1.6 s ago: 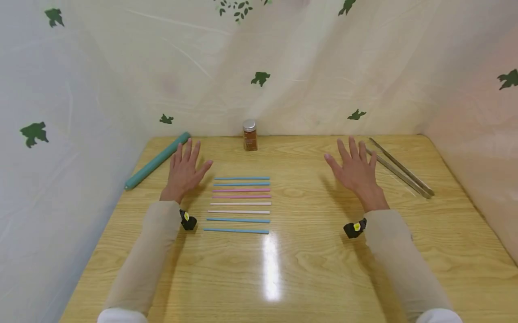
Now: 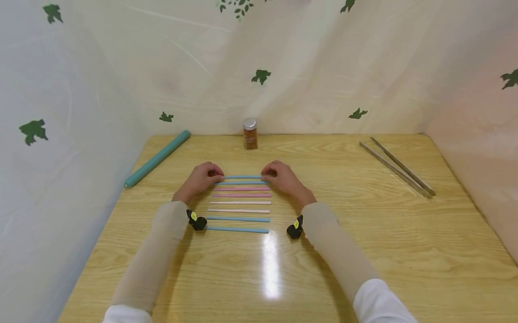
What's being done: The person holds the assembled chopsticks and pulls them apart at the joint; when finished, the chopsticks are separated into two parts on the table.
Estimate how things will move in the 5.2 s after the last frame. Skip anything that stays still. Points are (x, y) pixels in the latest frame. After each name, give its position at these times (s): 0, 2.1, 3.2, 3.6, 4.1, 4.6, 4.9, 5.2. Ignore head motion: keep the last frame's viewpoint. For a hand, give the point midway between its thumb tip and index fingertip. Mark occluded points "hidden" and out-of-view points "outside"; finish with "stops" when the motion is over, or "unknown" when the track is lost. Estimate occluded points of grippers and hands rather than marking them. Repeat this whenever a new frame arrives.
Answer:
blue chopstick tip half: (229, 178) (197, 167) (278, 154) (282, 156) (285, 156) stops
blue chopstick handle half: (257, 177) (301, 159) (320, 155) stops
left hand: (224, 177) (205, 167) (281, 152) (287, 156) (289, 157) stops
right hand: (263, 176) (297, 158) (318, 155) stops

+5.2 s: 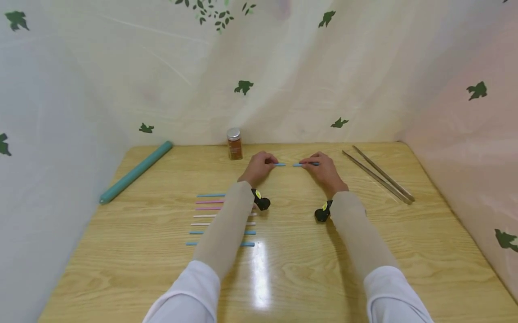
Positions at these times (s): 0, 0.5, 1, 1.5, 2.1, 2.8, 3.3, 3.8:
left hand: (277, 165) (279, 166) (280, 163) (267, 162) (227, 177) (207, 190) stops
right hand: (302, 164) (303, 165) (303, 158) (284, 158) (258, 178) (250, 189) stops

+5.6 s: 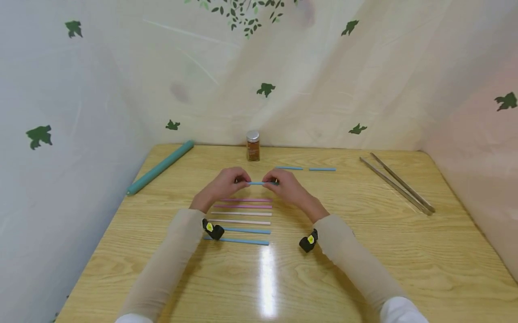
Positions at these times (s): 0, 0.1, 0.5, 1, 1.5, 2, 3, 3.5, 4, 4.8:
blue chopstick tip half: (242, 183) (242, 183) (230, 178) (217, 173) (247, 174) (273, 170) (289, 174) stops
blue chopstick handle half: (267, 183) (267, 183) (284, 179) (303, 175) (316, 176) (327, 174) stops

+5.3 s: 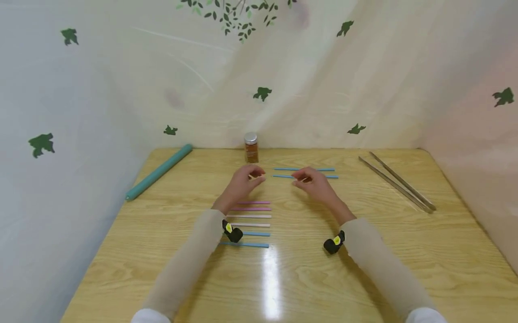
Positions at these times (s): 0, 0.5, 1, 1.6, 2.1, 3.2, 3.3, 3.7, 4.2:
pink chopstick tip half: (227, 203) (227, 203) (227, 203) (226, 203) (226, 203) (240, 191) (242, 191) (245, 191) (247, 189)
pink chopstick handle half: (256, 203) (256, 203) (256, 203) (256, 203) (256, 203) (271, 190) stops
left hand: (265, 176) (237, 184) (223, 193) (224, 201) (224, 202) (241, 191) (243, 191) (251, 191) (255, 190)
right hand: (294, 180) (277, 190) (268, 195) (264, 200) (265, 203) (273, 190) (274, 189) (268, 190) (268, 190)

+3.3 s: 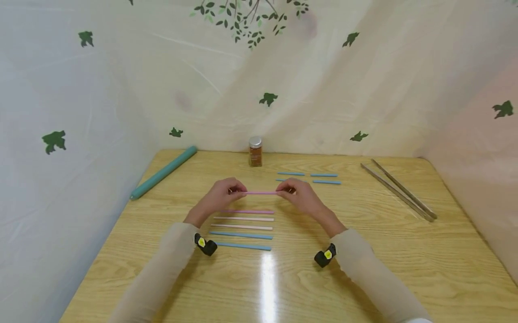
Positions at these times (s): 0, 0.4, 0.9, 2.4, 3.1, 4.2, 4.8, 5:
pink chopstick tip half: (247, 193) (250, 193) (252, 191) (254, 190) (198, 178) (278, 184) (287, 187) (287, 187)
pink chopstick handle half: (275, 193) (275, 193) (276, 191) (279, 191) (337, 183) (340, 188) (330, 189) (329, 189)
left hand: (246, 193) (255, 193) (259, 193) (262, 190) (208, 177) (280, 184) (290, 188) (290, 188)
right hand: (277, 192) (272, 193) (272, 193) (277, 191) (331, 182) (333, 187) (327, 188) (327, 188)

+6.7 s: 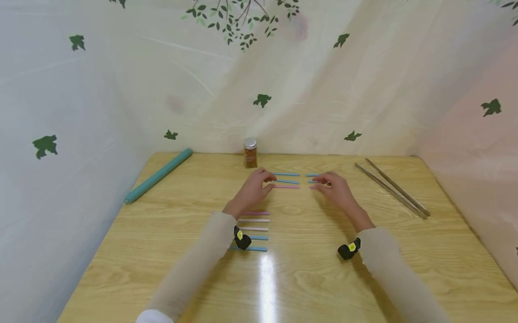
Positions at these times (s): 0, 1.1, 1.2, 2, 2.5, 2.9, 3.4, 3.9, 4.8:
pink chopstick tip half: (224, 213) (224, 213) (224, 213) (229, 213) (230, 212) (238, 208) (242, 207) (243, 207) (234, 201)
pink chopstick handle half: (257, 214) (257, 214) (257, 214) (255, 213) (256, 211) (263, 207) (265, 206) (265, 207) (276, 201)
left hand: (276, 183) (223, 204) (224, 205) (229, 212) (230, 211) (240, 208) (248, 207) (250, 207) (238, 201)
right hand: (314, 184) (270, 204) (268, 206) (261, 212) (261, 211) (264, 207) (261, 207) (261, 208) (276, 201)

